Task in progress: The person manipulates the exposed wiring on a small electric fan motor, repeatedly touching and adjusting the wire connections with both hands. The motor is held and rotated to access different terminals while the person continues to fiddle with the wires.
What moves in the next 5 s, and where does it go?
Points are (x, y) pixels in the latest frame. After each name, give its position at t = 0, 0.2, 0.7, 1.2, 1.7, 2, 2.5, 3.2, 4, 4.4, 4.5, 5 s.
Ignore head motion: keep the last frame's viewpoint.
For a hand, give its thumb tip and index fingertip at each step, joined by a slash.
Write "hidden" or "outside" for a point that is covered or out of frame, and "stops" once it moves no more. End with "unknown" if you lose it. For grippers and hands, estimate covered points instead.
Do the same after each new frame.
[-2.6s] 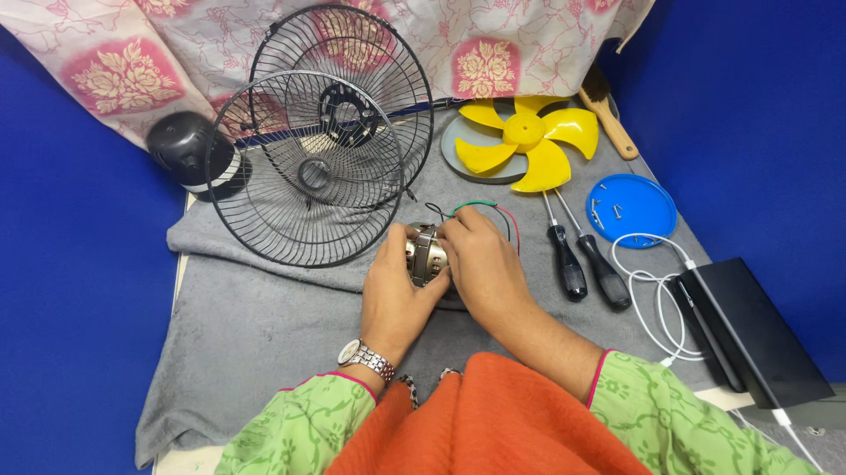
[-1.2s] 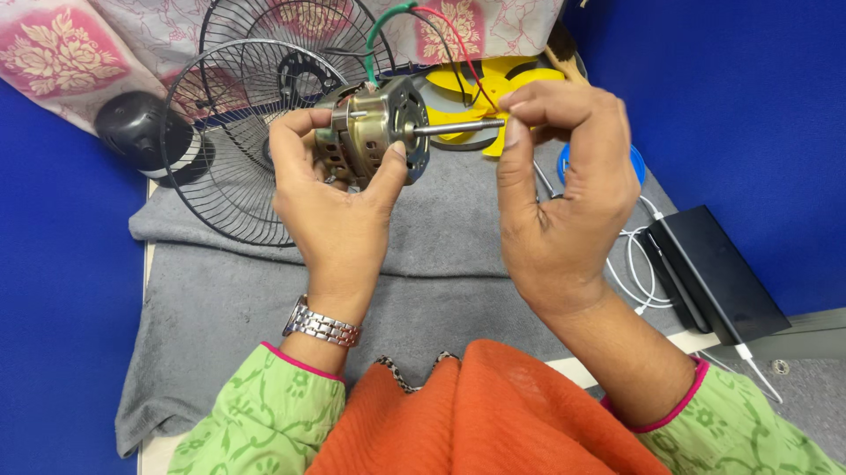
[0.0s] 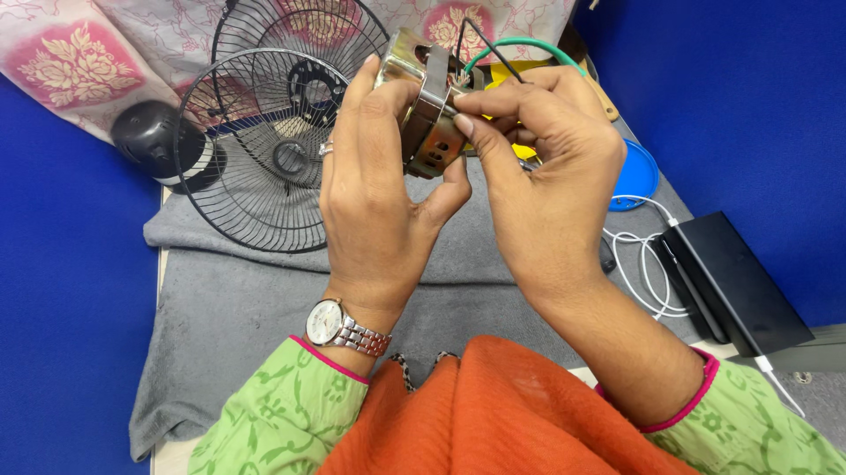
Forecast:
metal fan motor with wires: (426, 108) (427, 110) (416, 192) (410, 232) (413, 230) (412, 227) stops
left hand: (454, 156)/(402, 91) (455, 160)/(403, 94) (442, 216)/(403, 170) (435, 239)/(396, 213) (429, 246)/(396, 217) (428, 245)/(397, 212) (427, 248)/(391, 212) stops
right hand: (463, 118)/(465, 101) (461, 120)/(464, 107) (442, 191)/(438, 177) (429, 222)/(431, 212) (429, 216)/(433, 217) (430, 218)/(428, 216) (426, 218)/(424, 213) (432, 233)/(422, 216) (423, 219)/(423, 215) (425, 219)/(421, 215) (423, 220)/(421, 217) (419, 223)/(420, 215)

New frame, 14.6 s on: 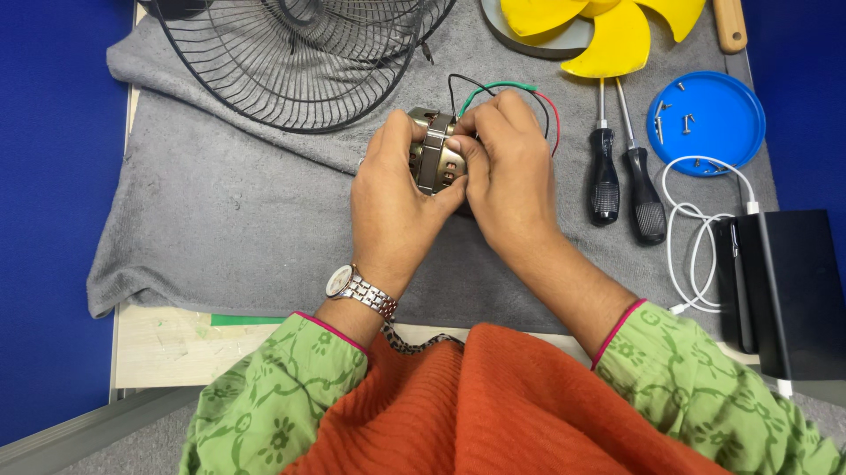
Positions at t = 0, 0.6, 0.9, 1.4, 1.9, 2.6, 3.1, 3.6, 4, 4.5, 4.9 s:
right hand: (460, 140)/(468, 133) (459, 144)/(466, 126) (459, 141)/(465, 127) (453, 145)/(459, 129) (449, 147)/(462, 138) (459, 154)/(459, 132) (445, 157)/(461, 137) (456, 148)/(460, 129) (455, 146)/(455, 128) (449, 153)/(468, 135) (452, 144)/(460, 135)

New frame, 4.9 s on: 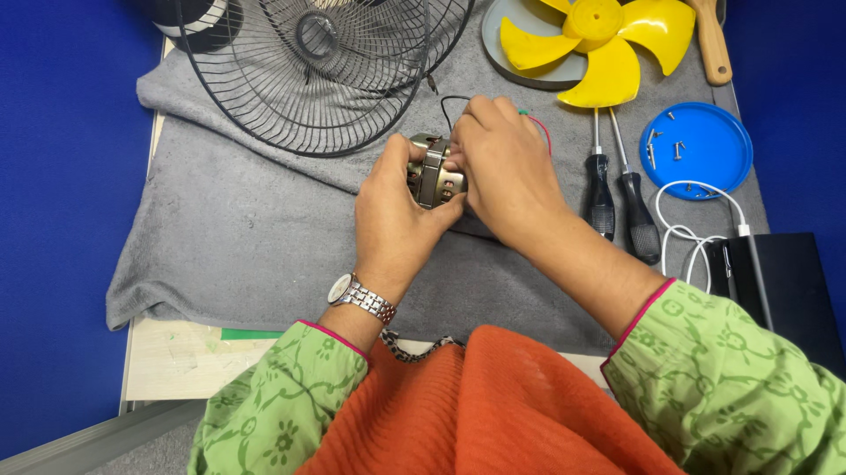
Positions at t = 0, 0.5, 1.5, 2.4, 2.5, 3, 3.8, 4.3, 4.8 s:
left hand: (465, 194)/(421, 159) (465, 196)/(420, 159) (462, 192)/(420, 157) (455, 192)/(411, 160) (454, 191)/(411, 157) (453, 187)/(412, 159) (454, 188)/(411, 161) (453, 190)/(407, 162) (448, 189)/(403, 162)
right hand: (455, 159)/(462, 151) (457, 158)/(462, 148) (472, 162)/(465, 144) (478, 168)/(479, 159) (471, 167)/(472, 159) (456, 164)/(452, 149) stops

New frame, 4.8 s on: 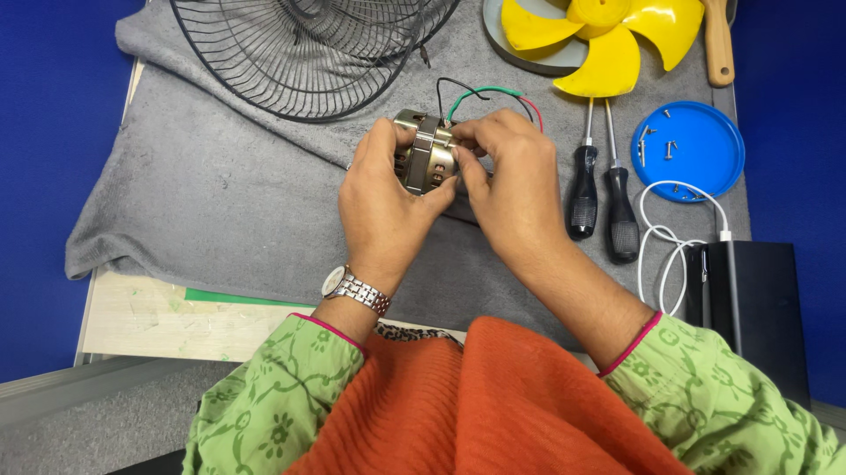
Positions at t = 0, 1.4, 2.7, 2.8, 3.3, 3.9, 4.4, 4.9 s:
left hand: (453, 175)/(408, 143) (456, 183)/(424, 141) stops
right hand: (459, 153)/(458, 136) (460, 154)/(468, 147) (465, 157)/(467, 138) (465, 158)/(471, 141) (467, 151)/(475, 146) (475, 166)/(475, 136) (468, 153)/(477, 144) (471, 168)/(471, 138)

